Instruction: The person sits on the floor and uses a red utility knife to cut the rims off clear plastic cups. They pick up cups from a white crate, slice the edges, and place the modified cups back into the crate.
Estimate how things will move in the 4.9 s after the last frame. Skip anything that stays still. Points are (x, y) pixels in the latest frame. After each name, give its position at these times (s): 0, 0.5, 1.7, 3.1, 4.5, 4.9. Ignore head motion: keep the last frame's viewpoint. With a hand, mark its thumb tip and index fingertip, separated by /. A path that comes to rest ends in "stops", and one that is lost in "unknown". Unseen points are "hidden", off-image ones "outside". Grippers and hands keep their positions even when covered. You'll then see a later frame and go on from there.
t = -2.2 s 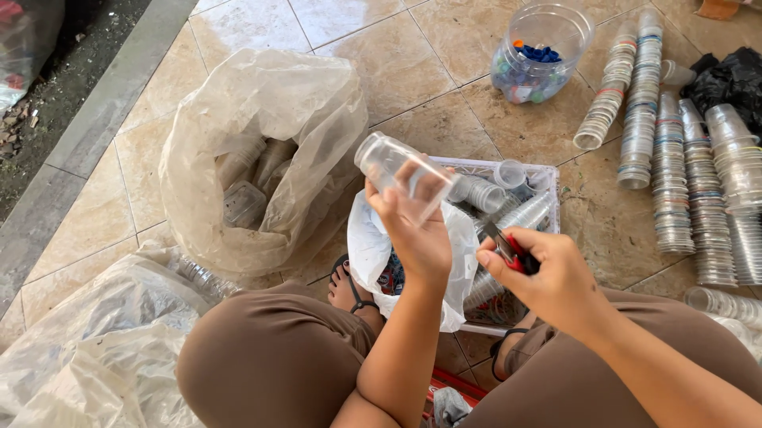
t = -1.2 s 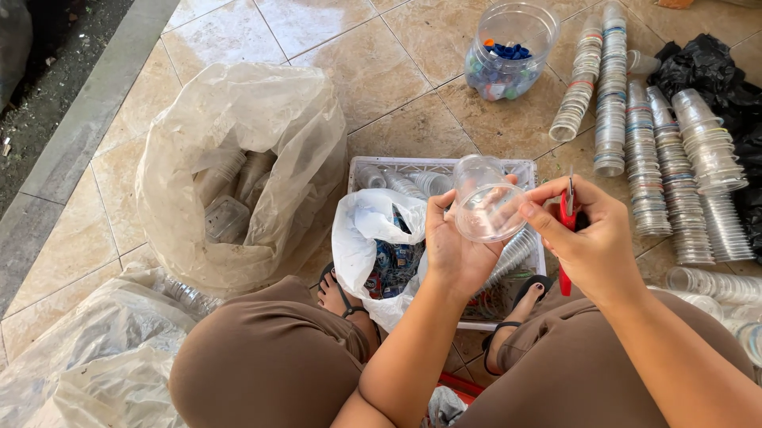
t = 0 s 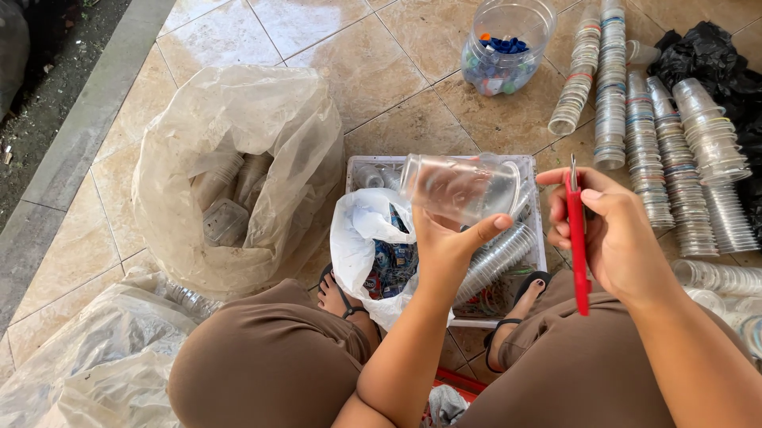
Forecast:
red utility knife: (577, 238) (575, 216) (571, 228) (567, 228) (565, 221) (562, 233)
clear plastic cup: (462, 190) (441, 197) (455, 222) (455, 217) (462, 212) (452, 204)
left hand: (511, 226)/(463, 178) (501, 220)/(418, 171) (511, 250)/(426, 203) (503, 248)/(429, 191) (504, 250)/(441, 174) (494, 241)/(428, 169)
right hand: (583, 196)/(542, 180) (553, 222)/(536, 196) (521, 242)/(539, 212) (521, 236)/(533, 211) (521, 234)/(530, 197) (514, 254)/(521, 213)

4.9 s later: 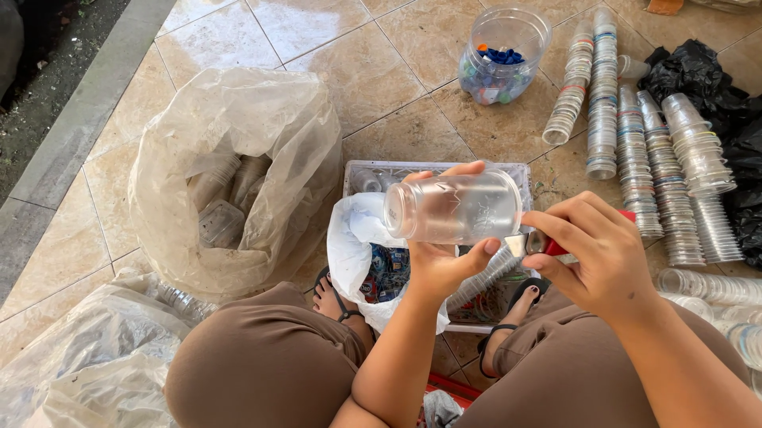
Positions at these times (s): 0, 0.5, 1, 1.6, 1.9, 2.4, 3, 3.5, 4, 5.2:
red utility knife: (562, 240) (566, 234) (563, 232) (563, 232) (565, 226) (559, 234) (586, 224) (592, 234) (571, 250) (561, 246)
clear plastic cup: (455, 209) (457, 214) (451, 213) (459, 212) (456, 212) (451, 210) (480, 219) (478, 224) (471, 228) (469, 224)
left hand: (496, 246)/(432, 174) (498, 249)/(430, 184) (492, 246)/(427, 186) (494, 248)/(434, 183) (488, 247)/(436, 179) (488, 244)/(429, 179) (513, 247)/(456, 198) (506, 254)/(460, 193) (485, 273)/(467, 195) (479, 270)/(471, 192)
right hand: (515, 260)/(522, 219) (518, 249)/(529, 207) (512, 247)/(523, 204) (516, 243)/(528, 205) (517, 233)/(529, 194) (513, 249)/(520, 209) (538, 221)/(538, 217) (541, 231)/(544, 236) (542, 255)/(538, 262) (523, 250)/(527, 256)

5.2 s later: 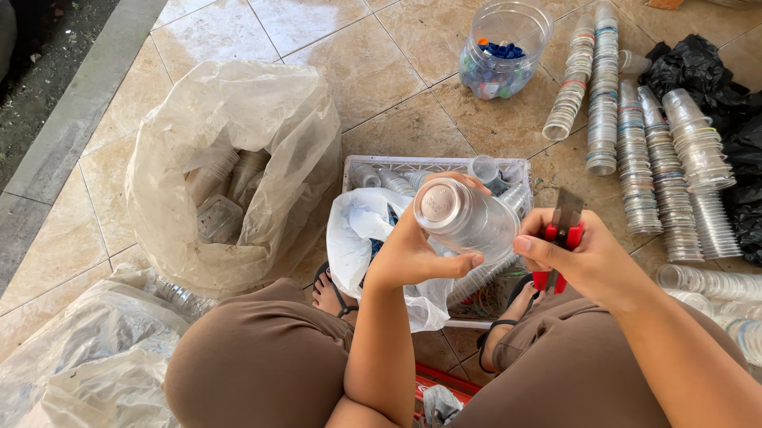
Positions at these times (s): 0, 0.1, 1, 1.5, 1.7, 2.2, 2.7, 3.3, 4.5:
red utility knife: (558, 243) (562, 239) (534, 248) (732, 333) outside (696, 327) outside (632, 211) (601, 207)
clear plastic cup: (467, 220) (468, 218) (436, 192) (572, 274) (695, 284) (641, 300) (669, 316) stops
left hand: (477, 266)/(469, 187) (479, 263)/(468, 186) (388, 207)/(440, 140) (599, 302)/(630, 250) (581, 303)/(543, 186) (503, 214)/(461, 132) (496, 235)/(492, 235) (460, 251)/(452, 240) (521, 202)/(537, 204)
right hand: (520, 246)/(524, 252) (526, 241)/(530, 244) (493, 235)/(483, 217) (621, 323)/(678, 260) (758, 330)/outside (647, 305)/(685, 282) outside (622, 170)/(625, 161) (559, 186)/(562, 166)

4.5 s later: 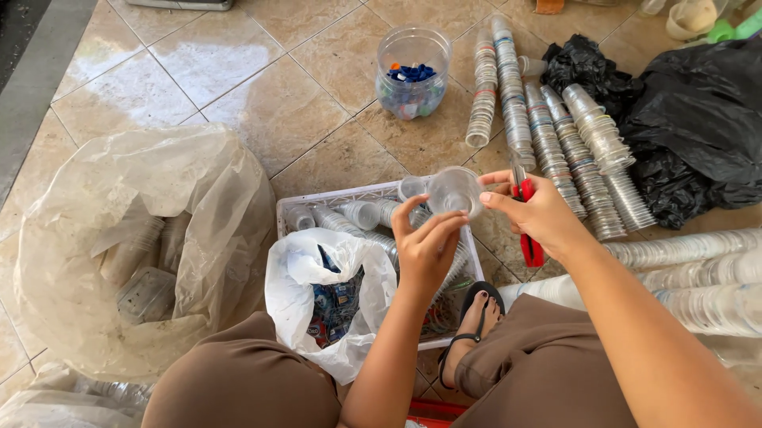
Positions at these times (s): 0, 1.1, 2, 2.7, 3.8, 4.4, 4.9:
red utility knife: (525, 214) (488, 245) (477, 286) (492, 267) (468, 298) (480, 252) (485, 259)
clear plastic cup: (454, 196) (394, 273) (412, 270) (379, 260) (405, 262) (422, 282) (421, 295)
left hand: (456, 222)/(470, 222) (436, 327)/(371, 219) (451, 302)/(398, 237) (424, 299)/(360, 220) (429, 284)/(391, 220) (410, 259)/(418, 226) (422, 274)/(435, 235)
right hand: (486, 201)/(486, 181) (496, 236)/(482, 232) (476, 235)/(469, 300) (493, 224)/(480, 224) (457, 241)/(443, 266) (445, 276)/(457, 243) (462, 283)/(465, 282)

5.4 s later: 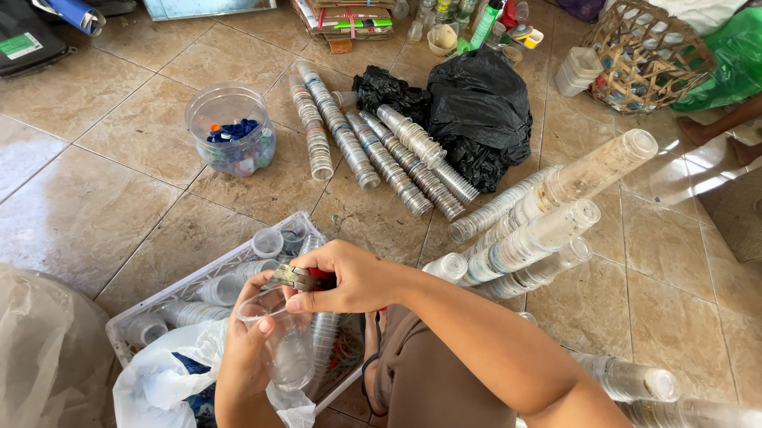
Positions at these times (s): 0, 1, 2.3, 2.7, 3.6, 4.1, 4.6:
red utility knife: (310, 277) (338, 295) (329, 299) (329, 299) (331, 299) (330, 293) (329, 304)
clear plastic cup: (281, 336) (242, 305) (261, 298) (257, 297) (252, 296) (259, 290) (252, 295)
left hand: (270, 320)/(276, 273) (268, 300)/(213, 287) (303, 296)/(242, 293) (298, 295)/(241, 290) (248, 298)/(225, 278) (273, 286)/(232, 274) (272, 281)/(234, 287)
right hand: (295, 308)/(300, 306) (308, 244)/(303, 255) (302, 255)/(301, 278) (301, 258)/(301, 282) (302, 259)/(300, 281) (302, 254)/(299, 276) (299, 261)/(296, 283)

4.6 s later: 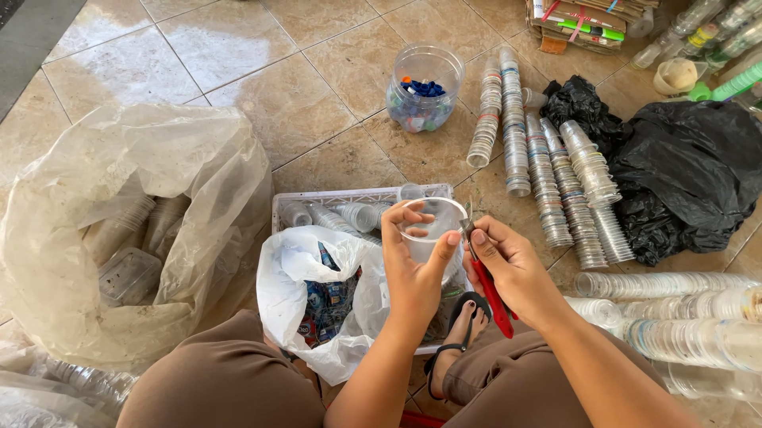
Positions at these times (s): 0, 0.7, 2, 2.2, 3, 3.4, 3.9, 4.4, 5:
left hand: (463, 233)/(422, 221) (463, 247)/(412, 195) (442, 244)/(408, 200) (445, 243)/(409, 201) (455, 238)/(415, 202) (462, 242)/(396, 191) (437, 239)/(416, 201) stops

